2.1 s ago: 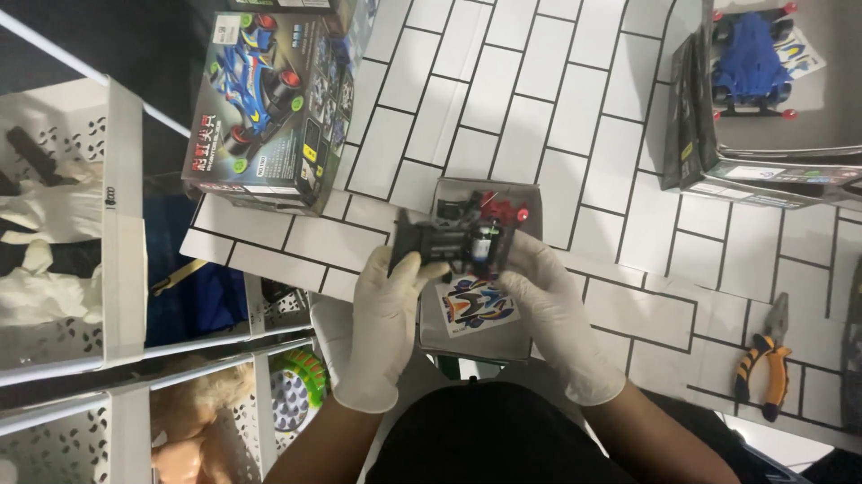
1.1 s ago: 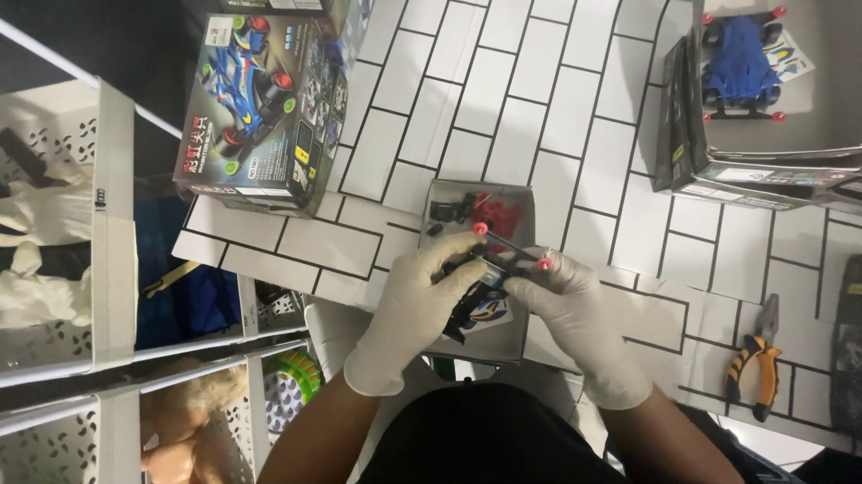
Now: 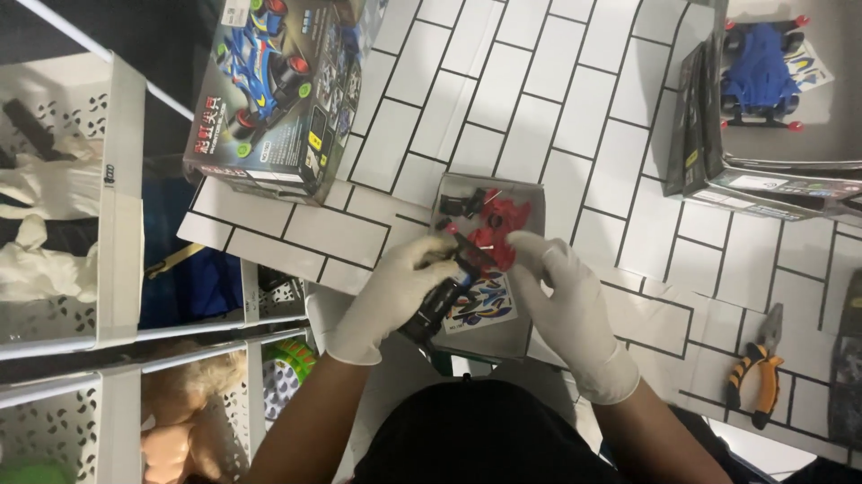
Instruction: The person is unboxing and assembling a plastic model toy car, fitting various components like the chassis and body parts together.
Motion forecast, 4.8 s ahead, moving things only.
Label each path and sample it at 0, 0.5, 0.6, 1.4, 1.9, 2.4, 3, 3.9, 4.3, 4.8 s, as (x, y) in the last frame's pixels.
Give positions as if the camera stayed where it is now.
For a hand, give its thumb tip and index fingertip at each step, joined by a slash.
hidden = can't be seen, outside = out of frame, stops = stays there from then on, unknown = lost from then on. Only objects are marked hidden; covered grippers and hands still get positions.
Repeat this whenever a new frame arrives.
black toy car chassis: (444, 292) (445, 315) (447, 307) (461, 309) (461, 309) (465, 305) (457, 319) (444, 304) stops
small silver motor: (461, 278) hidden hidden hidden hidden hidden (473, 310) (456, 284) stops
left hand: (466, 263)/(458, 243) (476, 300)/(471, 268) (475, 288)/(464, 260) (512, 262)/(508, 247) (509, 253)/(499, 247) (475, 285)/(458, 269) (463, 292)/(465, 290) (442, 275)/(442, 265) (438, 274)/(436, 265) (447, 275)/(448, 259)
right hand: (516, 271)/(512, 241) (473, 283)/(481, 280) (490, 269)/(486, 264) (494, 252)/(477, 235) (485, 247)/(470, 234) (489, 258)/(497, 253) (486, 267)/(483, 263) (493, 279)/(499, 276) (498, 278)/(497, 273) (477, 290)/(466, 257)

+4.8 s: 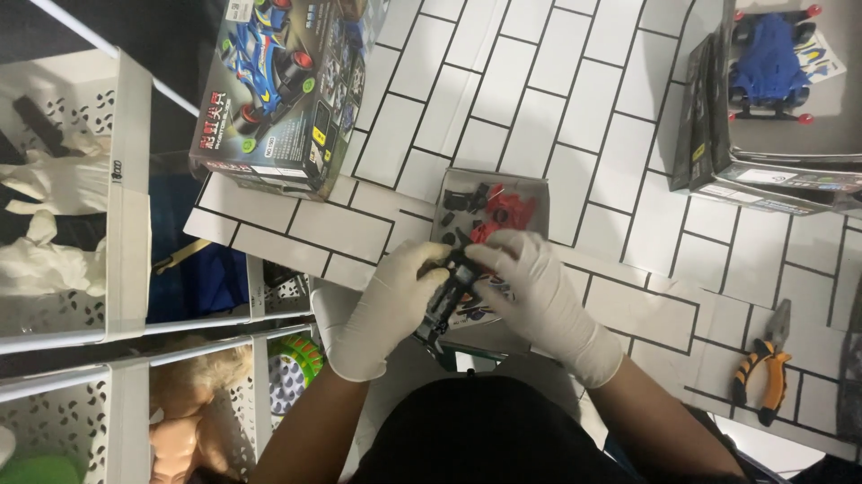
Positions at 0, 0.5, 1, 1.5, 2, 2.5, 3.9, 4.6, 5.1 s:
black toy car chassis: (450, 296) (465, 309) (466, 312) (467, 316) (467, 316) (467, 316) (467, 316) (467, 316) (482, 293)
orange and black pliers: (765, 359) (765, 359) (765, 359) (775, 341) (757, 330) (513, 271) (523, 276) (658, 286) (707, 310)
small silver motor: (462, 276) (482, 274) (505, 273) (482, 249) (473, 242) (470, 246) (481, 245) (473, 228) (468, 217)
left hand: (450, 269)/(451, 253) (468, 294)/(473, 265) (519, 293)/(520, 261) (477, 239)/(509, 235) (466, 238)/(500, 239) (463, 243)/(497, 232) (476, 235)/(508, 235) (487, 248)/(468, 205) (478, 300)/(468, 280)
right hand: (481, 284)/(469, 252) (471, 279)/(473, 271) (514, 273)/(509, 268) (712, 335)/(780, 317) (751, 346)/(747, 332) (533, 297)/(505, 251) (521, 297)/(510, 253) (654, 312)/(646, 259) (567, 283)/(570, 245)

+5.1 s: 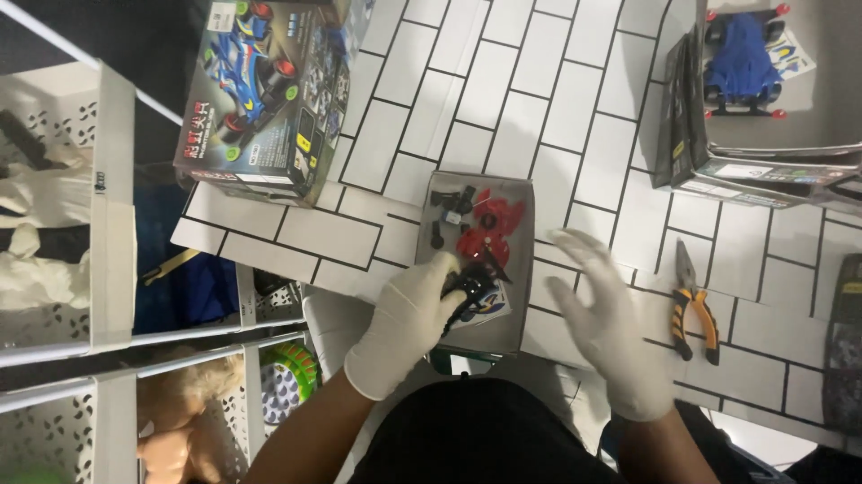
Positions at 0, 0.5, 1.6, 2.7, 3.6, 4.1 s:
black toy car chassis: (466, 290) (448, 229) (420, 243) (434, 246) (445, 236) (451, 248)
left hand: (464, 299)/(454, 278) (416, 247)/(414, 213) (407, 210)/(440, 217) (417, 210)/(435, 223) (446, 195)/(440, 208) (471, 209)/(458, 214)
right hand: (550, 278)/(551, 240) (494, 252)/(494, 254) (457, 274)/(436, 256) (449, 282)/(438, 268) (452, 273)/(451, 271) (453, 279)/(455, 275)

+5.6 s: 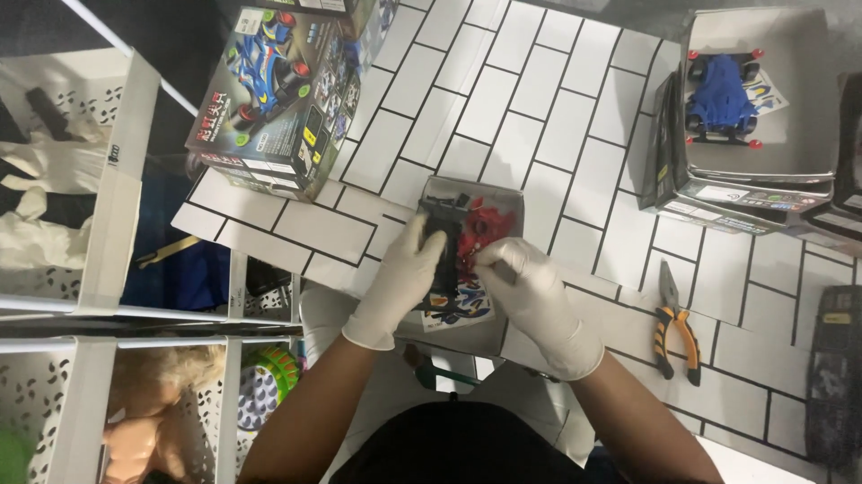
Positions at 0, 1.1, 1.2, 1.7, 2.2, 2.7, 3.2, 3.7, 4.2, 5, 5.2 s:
black toy car chassis: (442, 253) (491, 233) (491, 233) (491, 233) (491, 233) (491, 233) hidden hidden hidden hidden hidden
cardboard tray of car parts: (467, 265) (521, 249) (517, 237) (397, 226) (477, 223) (462, 230) (462, 230) hidden hidden hidden hidden
printed toy car box lid: hidden (577, 281) (567, 307) (515, 250) (569, 220) (512, 187) (477, 218) (487, 218) (487, 216) (492, 217) (498, 220)
left hand: (458, 231)/(435, 214) (470, 234)/(465, 235) (462, 231)/(458, 231) (348, 217)/(348, 215) (427, 206)/(414, 182) (498, 256)/(460, 188) (465, 321)/(424, 246) (454, 295)/(444, 281) (451, 298)/(437, 299) (453, 297)/(454, 257) (451, 294)/(456, 259)
right hand: (478, 271)/(477, 266) (578, 248)/(585, 247) (584, 244)/(585, 244) (443, 275)/(453, 235) (619, 278)/(611, 238) (577, 218)/(575, 194) (521, 240)/(526, 220) (515, 249)/(526, 231) (509, 257)/(527, 235) (543, 266)/(547, 240) (542, 293)/(555, 255)

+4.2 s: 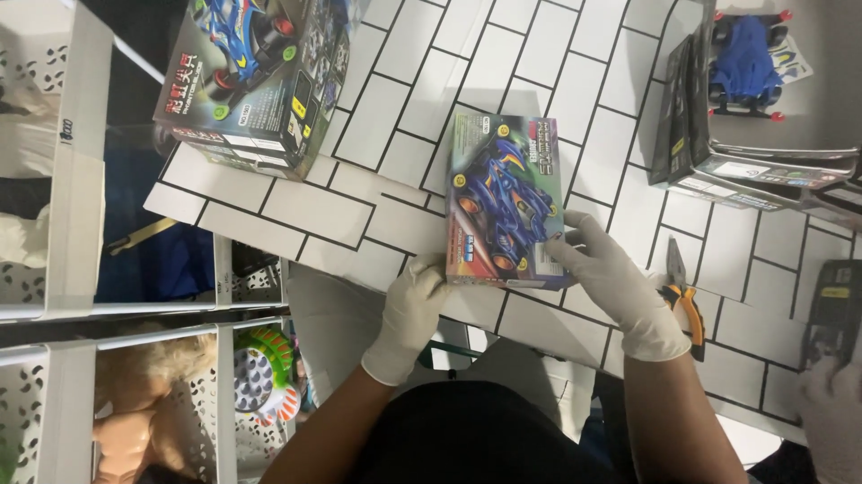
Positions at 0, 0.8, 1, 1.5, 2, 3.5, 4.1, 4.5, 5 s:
printed toy car box lid: (505, 198) (513, 200) (516, 202) (528, 206) (523, 199) (235, 27) (225, 37) stops
open cardboard kit box: (784, 78) (784, 78) (784, 78) (784, 78) (784, 78) (784, 78) (784, 78) (796, 74) (634, 135)
left hand: (457, 280)/(443, 281) (462, 280)/(467, 241) (460, 278)/(469, 243) (479, 283)/(483, 249) (486, 287)/(487, 246) (144, 81)/(132, 52) (136, 144)/(87, 110) (407, 237)/(419, 217) (463, 250)/(462, 205)
right hand: (532, 244)/(547, 218) (569, 253)/(568, 223) (563, 279)/(573, 237) (599, 291)/(594, 247) (571, 282)/(571, 276) (269, 132)/(251, 85) (410, 152)/(407, 127) (715, 123)/(712, 135) (568, 220)/(586, 228)

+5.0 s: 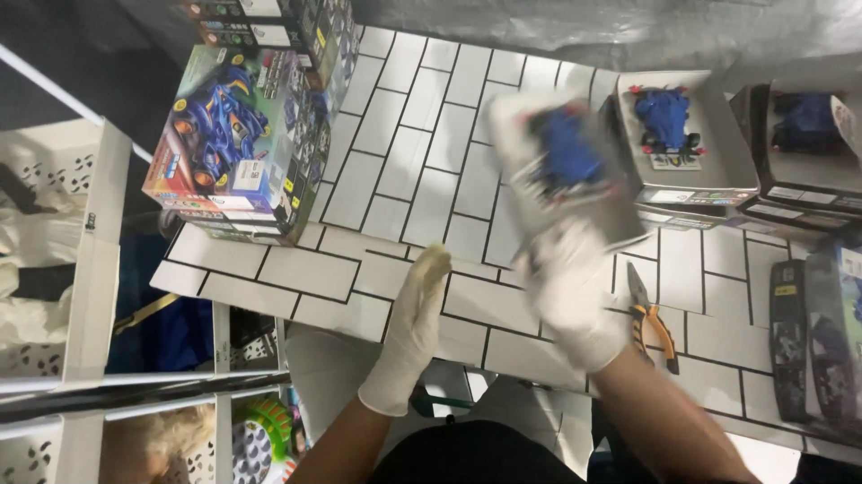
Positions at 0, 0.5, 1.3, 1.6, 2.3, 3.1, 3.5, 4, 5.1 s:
open cardboard kit box: (563, 175) (439, 283) stops
blue toy car: (567, 151) (454, 290) (463, 296) (439, 290) (432, 294) (436, 298) (433, 297) (404, 266) (410, 270)
left hand: (434, 281)/(434, 247) (443, 300)/(426, 273) (472, 308)/(433, 257) (450, 296)/(397, 240) (439, 295)/(398, 252) (445, 307)/(410, 257) (442, 305)/(427, 284) (403, 243)/(393, 235) (418, 253)/(423, 253)
right hand: (529, 252)/(546, 256) (472, 333)/(452, 316) (481, 259)/(487, 257) (467, 252)/(470, 250) (464, 263)/(455, 253) (440, 250)/(441, 247) (436, 259)/(427, 252) (466, 282)/(456, 264) (444, 298)/(448, 288)

